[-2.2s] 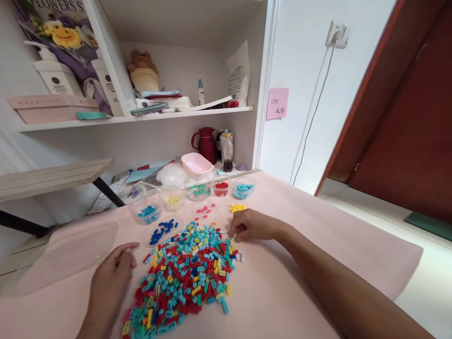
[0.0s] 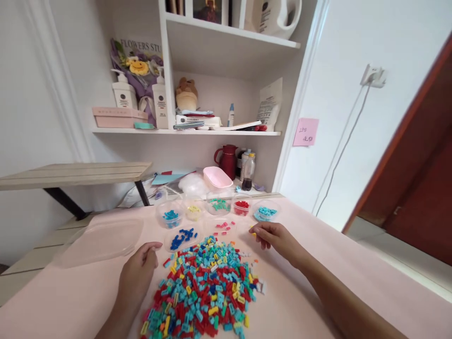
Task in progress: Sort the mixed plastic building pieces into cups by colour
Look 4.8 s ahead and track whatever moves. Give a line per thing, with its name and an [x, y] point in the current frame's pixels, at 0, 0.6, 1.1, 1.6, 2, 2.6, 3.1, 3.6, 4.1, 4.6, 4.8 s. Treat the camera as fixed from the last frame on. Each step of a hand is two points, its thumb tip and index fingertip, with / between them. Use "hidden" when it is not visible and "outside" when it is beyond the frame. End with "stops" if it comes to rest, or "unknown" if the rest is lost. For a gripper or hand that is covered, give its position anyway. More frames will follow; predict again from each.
small red building brick: hidden hidden hidden hidden hidden hidden [245, 250] [244, 248] [242, 246] [241, 244] [247, 235]
right hand: [253, 227]/[251, 234] [262, 250]/[253, 249] [265, 261]/[258, 256] [259, 256]/[253, 259] [255, 275]/[244, 269] [250, 275]/[242, 271] [249, 254]/[246, 254] [254, 232]/[249, 233] [246, 244]/[240, 242] [245, 240]/[243, 242] [252, 234]/[248, 236]

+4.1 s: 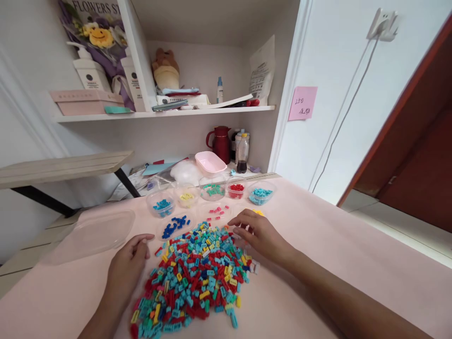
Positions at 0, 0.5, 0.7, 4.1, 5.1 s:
small red building brick: [232, 231] [230, 229] [236, 220] hidden hidden
right hand: [236, 228]/[230, 227] [234, 226]/[233, 227] [240, 219]/[237, 221] [238, 224]/[234, 218] [249, 202]/[243, 209]

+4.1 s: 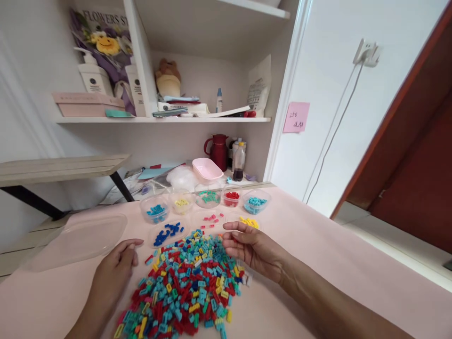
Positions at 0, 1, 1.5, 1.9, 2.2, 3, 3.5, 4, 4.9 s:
right hand: [232, 233]/[228, 227] [243, 211]/[238, 217] [237, 243]/[228, 244] [237, 240]/[228, 243] [230, 240]/[224, 241] [254, 193]/[250, 193] [276, 189]/[271, 189] [260, 194]/[262, 199] [261, 194]/[261, 195]

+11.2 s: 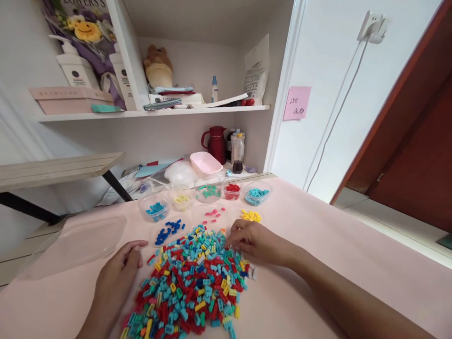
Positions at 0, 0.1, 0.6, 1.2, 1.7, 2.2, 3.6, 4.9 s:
right hand: [238, 246]/[226, 251] [239, 246]/[228, 249] [239, 246]/[228, 246] [239, 243]/[233, 243] [238, 194]/[235, 195] [242, 198]/[235, 201] [250, 247]/[237, 244] [247, 250]/[245, 256]

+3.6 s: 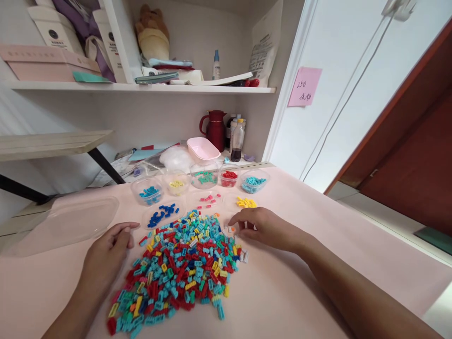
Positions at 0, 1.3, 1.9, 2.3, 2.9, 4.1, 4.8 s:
small light blue building brick: hidden hidden hidden [238, 218] [241, 206] hidden hidden
right hand: [243, 232]/[230, 229] [240, 234]/[237, 240] [242, 239]/[238, 242] [239, 215]/[237, 219] [246, 205]/[241, 205] [285, 170]/[276, 168] [238, 233]/[226, 237]

